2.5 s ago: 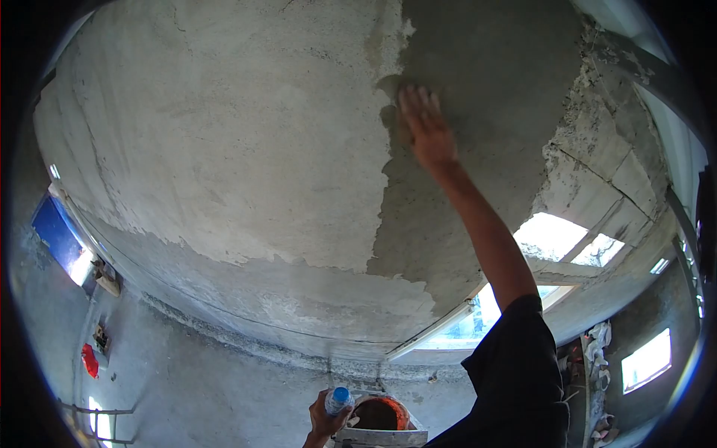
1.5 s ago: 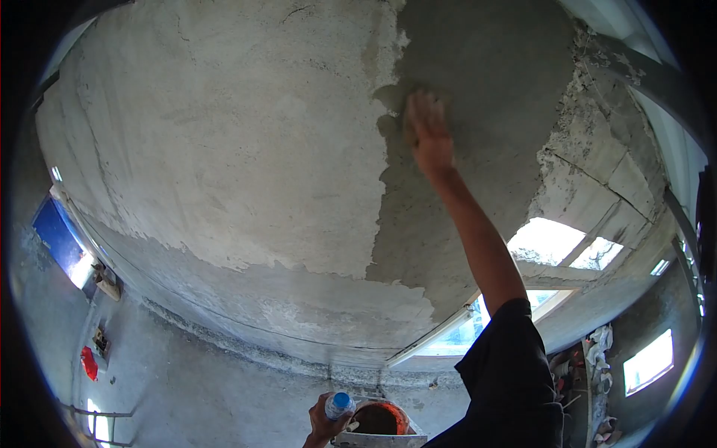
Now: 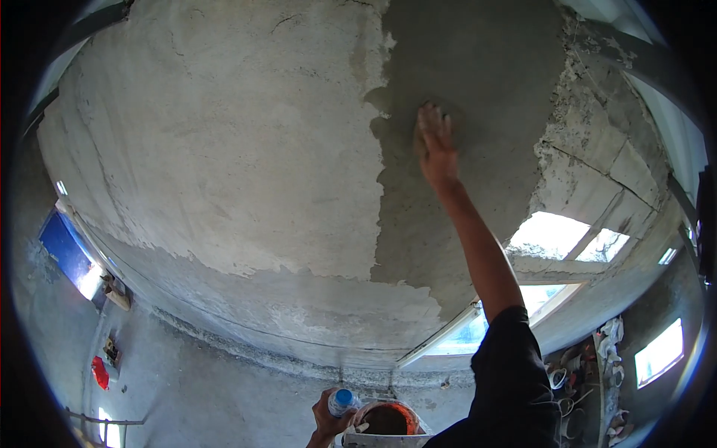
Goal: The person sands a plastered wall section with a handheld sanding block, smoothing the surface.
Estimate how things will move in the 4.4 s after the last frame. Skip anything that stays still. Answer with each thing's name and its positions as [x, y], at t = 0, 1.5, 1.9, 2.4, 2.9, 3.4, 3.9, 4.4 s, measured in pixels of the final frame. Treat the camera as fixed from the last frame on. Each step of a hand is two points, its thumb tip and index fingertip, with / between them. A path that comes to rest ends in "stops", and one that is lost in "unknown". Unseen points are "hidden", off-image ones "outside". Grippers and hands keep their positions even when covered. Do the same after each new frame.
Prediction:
rectangular grey-brown sanding block: [426, 131] [441, 368] [453, 373] [440, 376] [536, 170] [528, 169] [521, 169] [517, 171]
clear plastic water bottle with blue cap: [343, 405] [392, 397] [416, 392] [393, 413] [367, 407] [369, 401] [372, 404] hidden
left hand: [358, 407]/[340, 392] [426, 394]/[407, 374] [439, 396]/[426, 374] [410, 409]/[397, 392] [380, 403]/[365, 389] stops
right hand: [426, 142]/[423, 113] [449, 365]/[444, 361] [455, 372]/[452, 367] [442, 366]/[442, 363] [526, 182]/[541, 160] [522, 175]/[535, 156] [512, 180]/[526, 156] [512, 180]/[523, 155]

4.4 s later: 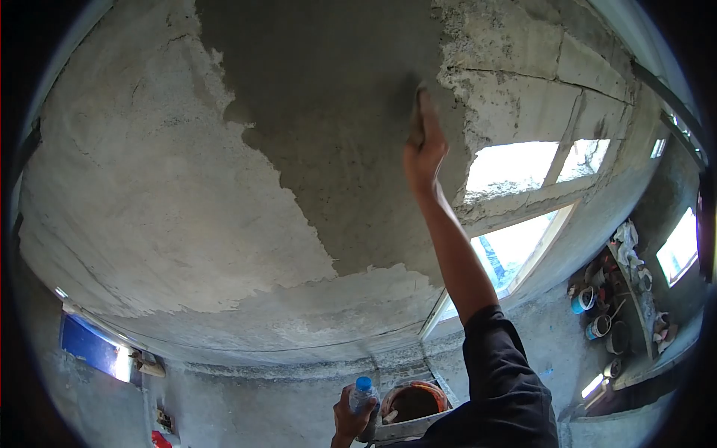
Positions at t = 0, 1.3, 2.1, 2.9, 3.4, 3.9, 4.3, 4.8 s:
rectangular grey-brown sanding block: [418, 116] [435, 124] [397, 104] [399, 115] [393, 131] [414, 128] [397, 149] [412, 135]
right hand: [418, 129]/[416, 95] [423, 139]/[418, 109] [397, 121]/[384, 94] [393, 134]/[396, 99] [390, 147]/[383, 115] [409, 140]/[406, 109] [396, 158]/[390, 126] [407, 145]/[408, 115]

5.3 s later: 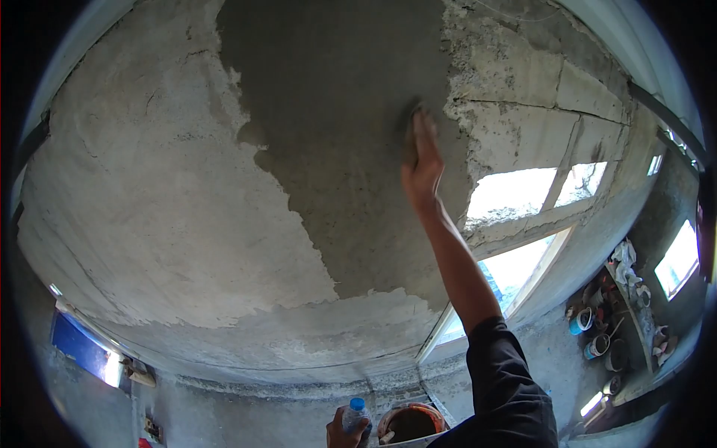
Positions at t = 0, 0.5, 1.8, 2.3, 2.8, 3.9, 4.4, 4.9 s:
rectangular grey-brown sanding block: [414, 132] [408, 122] [403, 131] [415, 360] [449, 386] [436, 226] [367, 174] [375, 181]
clear plastic water bottle with blue cap: [356, 420] [363, 421] [360, 420] [361, 425] [397, 423] [372, 428] [348, 425] [352, 424]
left hand: [367, 423]/[352, 408] [374, 426]/[357, 410] [373, 425]/[353, 409] [378, 419]/[361, 409] [427, 417]/[402, 402] [387, 431]/[372, 412] [363, 431]/[348, 411] [367, 426]/[352, 409]
right hand: [405, 151]/[408, 121] [411, 140]/[410, 110] [402, 146]/[396, 118] [416, 357]/[414, 351] [455, 379]/[455, 376] [437, 229]/[440, 223] [376, 165]/[374, 141] [378, 183]/[369, 160]

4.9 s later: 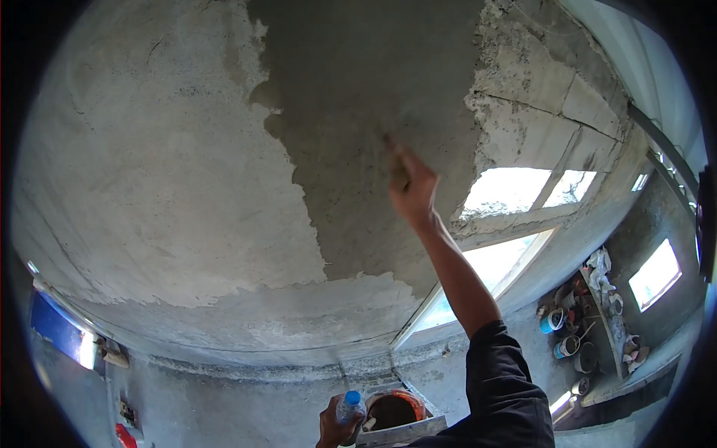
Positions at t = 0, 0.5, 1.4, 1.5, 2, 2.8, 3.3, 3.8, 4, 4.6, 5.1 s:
rectangular grey-brown sanding block: [394, 160] [399, 159] [455, 336] [443, 254] [385, 146] [375, 157] [433, 132] [377, 122] [330, 146] [339, 253] [398, 380]
clear plastic water bottle with blue cap: [350, 412] [355, 416] [368, 413] [370, 413] [361, 410] [345, 403] [338, 406] [354, 408] [356, 407] [351, 405] [359, 424]
left hand: [366, 414]/[348, 396] [371, 416]/[352, 402] [384, 417]/[367, 399] [385, 418]/[367, 399] [376, 412]/[356, 393] [357, 406]/[340, 384] [355, 409]/[336, 387] [369, 412]/[351, 390] [371, 411]/[352, 389] [368, 403]/[349, 384] [390, 405]/[361, 399]
right hand: [396, 162]/[391, 137] [395, 158]/[395, 137] [458, 332]/[456, 331] [449, 264]/[448, 255] [386, 143]/[385, 118] [376, 162]/[367, 136] [426, 139]/[430, 115] [367, 137]/[370, 106] [340, 154]/[330, 122] [347, 264]/[337, 250] [399, 375]/[399, 371]

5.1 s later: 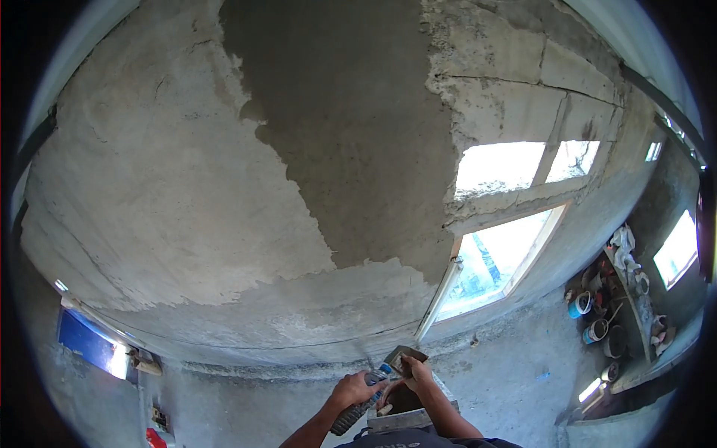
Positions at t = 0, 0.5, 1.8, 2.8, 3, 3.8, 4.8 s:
rectangular grey-brown sanding block: [403, 361] [412, 357] [405, 289] [382, 34] [350, 99] [384, 55] [342, 97]
clear plastic water bottle with blue cap: [360, 401] [373, 404] [346, 395] [330, 390] stops
left hand: [387, 382]/[364, 377] [405, 388]/[379, 383] [356, 396]/[342, 380] [335, 386]/[323, 374] [338, 387]/[327, 376] stops
right hand: [404, 355]/[404, 352] [410, 355]/[412, 349] [403, 289]/[403, 282] [384, 44]/[377, 19] [362, 93]/[342, 76] [385, 60]/[374, 40] [341, 101]/[331, 76]

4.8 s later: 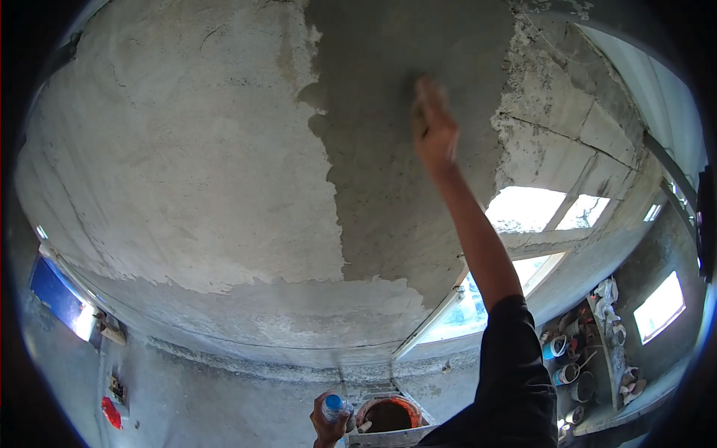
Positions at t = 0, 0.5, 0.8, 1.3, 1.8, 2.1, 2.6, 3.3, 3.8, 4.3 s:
rectangular grey-brown sanding block: [421, 110] [392, 124] [391, 139] [411, 122] [459, 104] [456, 89] [450, 86] [407, 135] [414, 142] [432, 129]
right hand: [417, 114]/[418, 85] [395, 128]/[386, 102] [394, 144]/[381, 122] [427, 121]/[415, 93] [450, 111]/[452, 79] [448, 100]/[447, 69] [443, 99]/[443, 66] [413, 137]/[399, 110] [423, 141]/[404, 113] [438, 127]/[423, 108]

